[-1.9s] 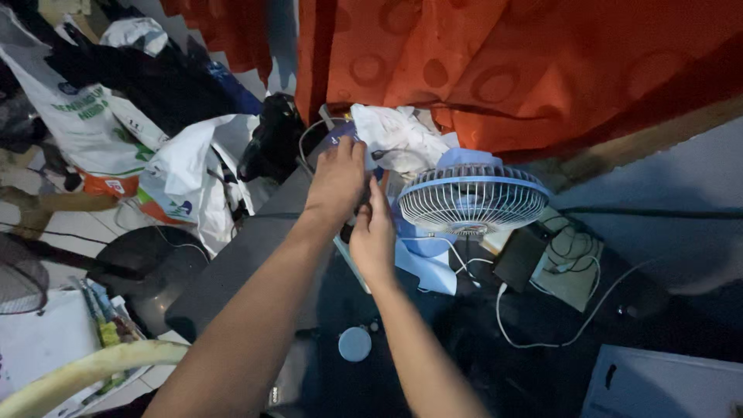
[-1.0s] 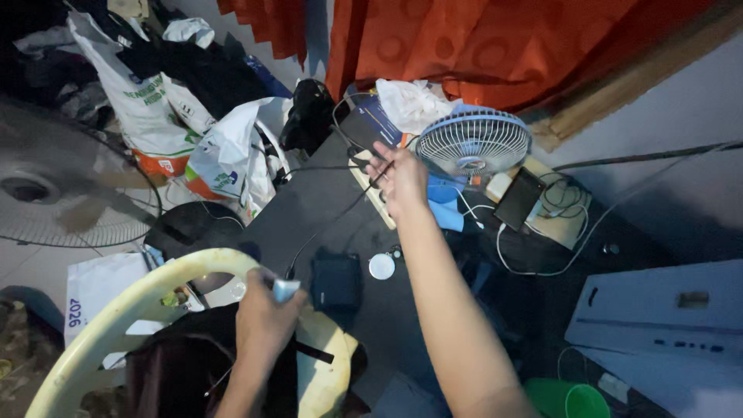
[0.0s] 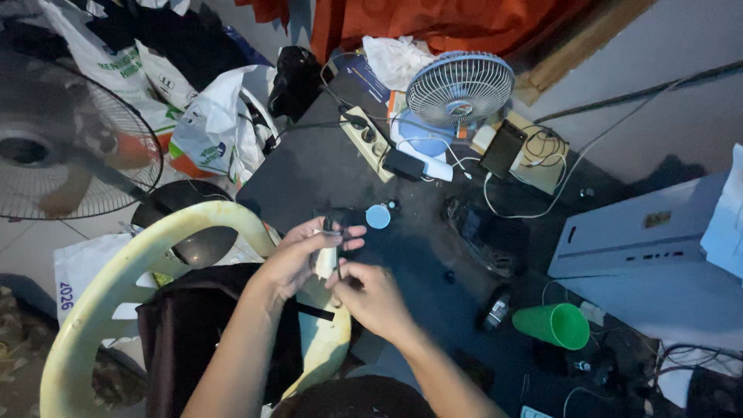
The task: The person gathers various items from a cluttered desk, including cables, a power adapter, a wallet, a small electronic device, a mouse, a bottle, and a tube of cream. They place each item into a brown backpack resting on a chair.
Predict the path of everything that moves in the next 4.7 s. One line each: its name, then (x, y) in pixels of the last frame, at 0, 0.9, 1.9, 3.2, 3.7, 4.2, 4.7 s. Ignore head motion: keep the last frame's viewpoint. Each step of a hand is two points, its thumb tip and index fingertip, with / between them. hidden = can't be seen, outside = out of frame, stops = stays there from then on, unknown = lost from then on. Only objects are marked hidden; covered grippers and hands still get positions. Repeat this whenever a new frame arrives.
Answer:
white power adapter: (326, 259) (303, 249) (357, 232) (332, 245) (254, 287) (193, 329) (203, 320)
black charging cable: (338, 250) (391, 209) (384, 216) (401, 231) (377, 243) stops
left hand: (335, 237)/(337, 229) (321, 251)/(313, 244) (367, 245)/(362, 228) (346, 247)/(342, 241) (260, 299)/(251, 281) (181, 346)/(162, 335) (178, 356)/(180, 333)
right hand: (337, 287)/(331, 286) (389, 213)/(385, 200) (374, 225)/(367, 224) (386, 256)/(392, 246) (263, 276)/(257, 269) (198, 325)/(202, 310) (203, 324)/(204, 312)

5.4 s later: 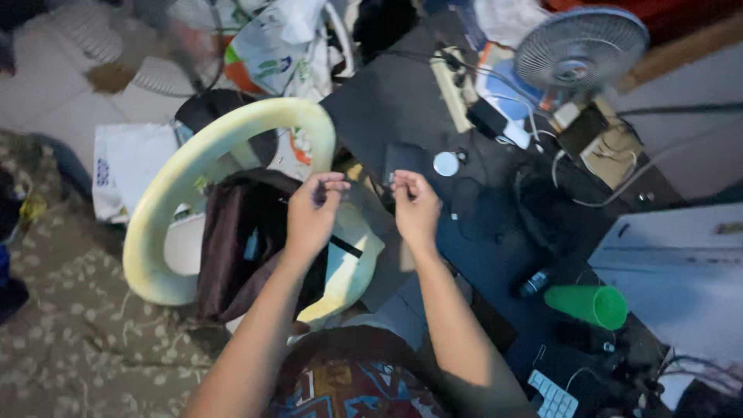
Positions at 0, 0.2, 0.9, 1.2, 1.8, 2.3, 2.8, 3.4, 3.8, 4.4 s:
black charging cable: (469, 194) (469, 194) (484, 178) (517, 169) (496, 127) (480, 122) (480, 115) (487, 107) (381, 40) (468, 83)
left hand: (336, 186)/(341, 177) (386, 176)/(388, 171) (452, 161)/(451, 157) (500, 167)/(488, 150) (495, 162)/(496, 158) (476, 166)/(481, 184) (444, 160)/(435, 176) (413, 147)/(407, 164) (331, 38)/(348, 65) (490, 35)/(509, 83)
right hand: (398, 180)/(398, 171) (457, 188)/(469, 170) (493, 184)/(495, 181) (526, 179)/(529, 171) (516, 159)/(519, 149) (536, 134)/(545, 93) (509, 82)/(494, 60) (569, 110)/(556, 85) (517, 140)/(514, 125) (364, 172)/(367, 152)

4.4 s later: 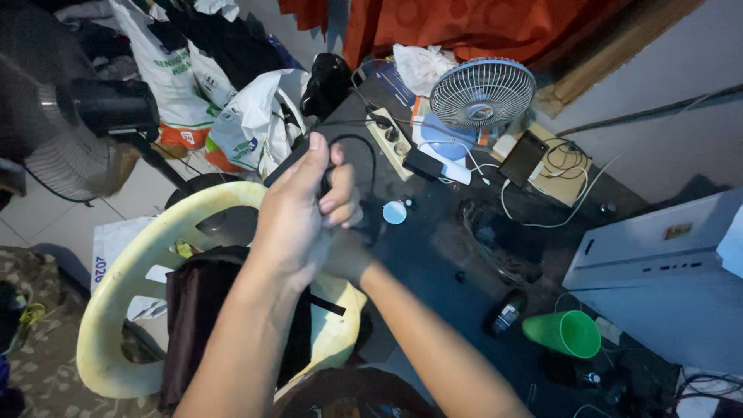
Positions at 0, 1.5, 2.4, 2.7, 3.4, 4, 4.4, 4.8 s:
black charging cable: (354, 157) (303, 196) (272, 269) (245, 287) (241, 281) hidden hidden hidden
black wallet: (367, 221) (367, 221) (367, 221) (367, 221) (367, 221) (367, 221) (367, 221) (362, 191)
brown backpack: (232, 325) (232, 325) (232, 325) (232, 325) (232, 308) (249, 300) stops
left hand: (313, 132)/(342, 161) (258, 181)/(277, 203) (256, 255)/(276, 269) (243, 294)/(247, 288) (252, 282)/(239, 268) (267, 268)/(265, 255) (352, 221)/(350, 210) (358, 202)/(352, 191)
right hand: (304, 243)/(303, 225) (360, 213)/(354, 199) (266, 298)/(233, 241) (233, 302)/(215, 293) (235, 281)/(226, 271) (272, 277)/(265, 263) (358, 225)/(355, 217) (382, 204)/(381, 196)

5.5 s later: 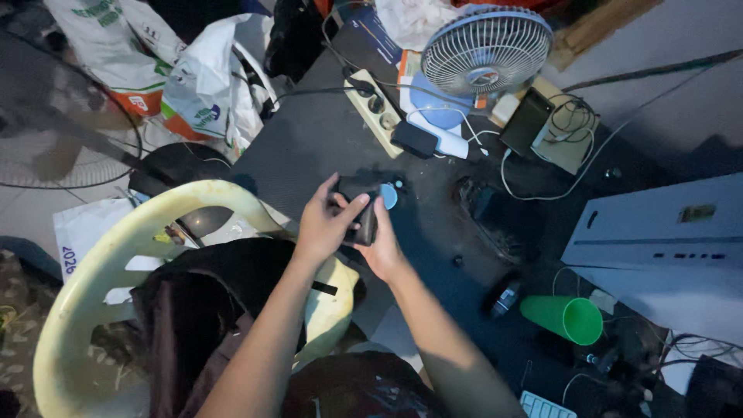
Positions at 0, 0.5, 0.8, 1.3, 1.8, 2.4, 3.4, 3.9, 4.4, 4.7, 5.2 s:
black wallet: (358, 210) (319, 233) (311, 248) (291, 253) (275, 261) hidden hidden hidden hidden hidden hidden
brown backpack: (211, 325) (211, 325) (211, 325) (211, 325) (211, 325) (206, 299) (198, 309) (220, 215) stops
small black earbud: (457, 260) (457, 260) (457, 260) (457, 260) (457, 260) (457, 260) (457, 260) (457, 260) (457, 260) (457, 230) (457, 187)
left hand: (361, 200)/(338, 176) (292, 241)/(279, 213) (286, 268)/(264, 231) (217, 254)/(243, 234) (209, 276)/(229, 251) (209, 290)/(185, 275) (212, 285)/(202, 276) (248, 270)/(247, 261) (425, 212)/(426, 205) (472, 191)/(476, 181) (469, 183)/(475, 171)
right hand: (380, 204)/(346, 200) (313, 249)/(309, 229) (302, 259)/(310, 219) (337, 275)/(349, 257) (290, 274)/(287, 234) (221, 296)/(212, 278) (231, 313)/(229, 288) (265, 296)/(260, 275) (427, 234)/(433, 221) (483, 195)/(500, 188) (477, 186)/(490, 178)

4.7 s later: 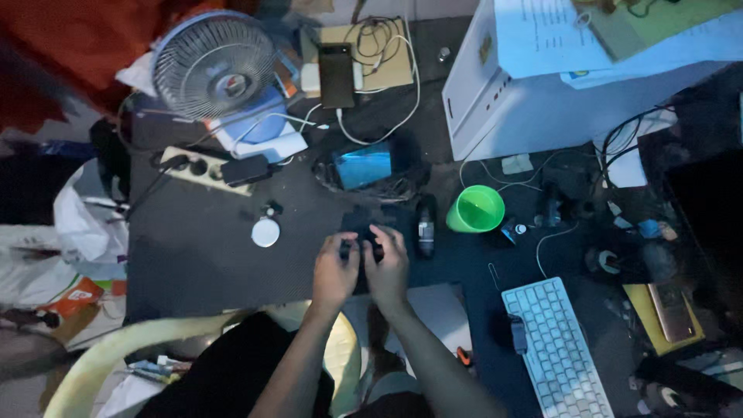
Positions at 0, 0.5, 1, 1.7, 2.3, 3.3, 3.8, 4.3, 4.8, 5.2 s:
small black earbud: (358, 341) (361, 216) (375, 249) (478, 340) hidden hidden hidden (605, 405) hidden hidden
black earbud charging case: (515, 334) (515, 334) (515, 334) (515, 334) (515, 334) (545, 372) (540, 362) (548, 362) (541, 361) (545, 370)
left hand: (354, 247)/(351, 234) (358, 228)/(356, 211) (372, 237)/(370, 215) (461, 299)/(464, 284) (532, 350)/(543, 357) (567, 401)/(581, 386) (550, 349)/(544, 342) (545, 360)/(549, 343) (545, 361)/(549, 348) (560, 382)/(581, 374)
right hand: (366, 242)/(373, 225) (364, 228)/(368, 213) (380, 241)/(393, 220) (493, 386)/(508, 367) outside (557, 403)/(571, 396) (557, 402)/(577, 395) (590, 411)/(597, 398) (560, 400)/(575, 383) (560, 401)/(574, 386)

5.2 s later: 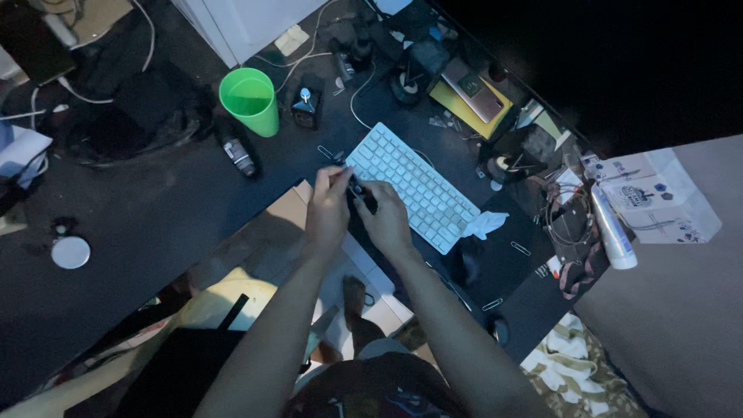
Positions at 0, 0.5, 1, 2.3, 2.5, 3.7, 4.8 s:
black earbud charging case: (361, 192) (362, 197) (361, 196) (359, 187) (358, 189) (233, 225) (107, 414)
left hand: (343, 187)/(350, 168) (345, 192)/(356, 177) (351, 185)/(352, 176) (348, 185)/(349, 168) (348, 196)/(353, 176) (174, 299)/(155, 276) outside
right hand: (357, 202)/(361, 183) (357, 204)/(361, 185) (355, 205)/(359, 184) (353, 203)/(369, 176) (352, 201)/(372, 173) (211, 256)/(193, 247) outside

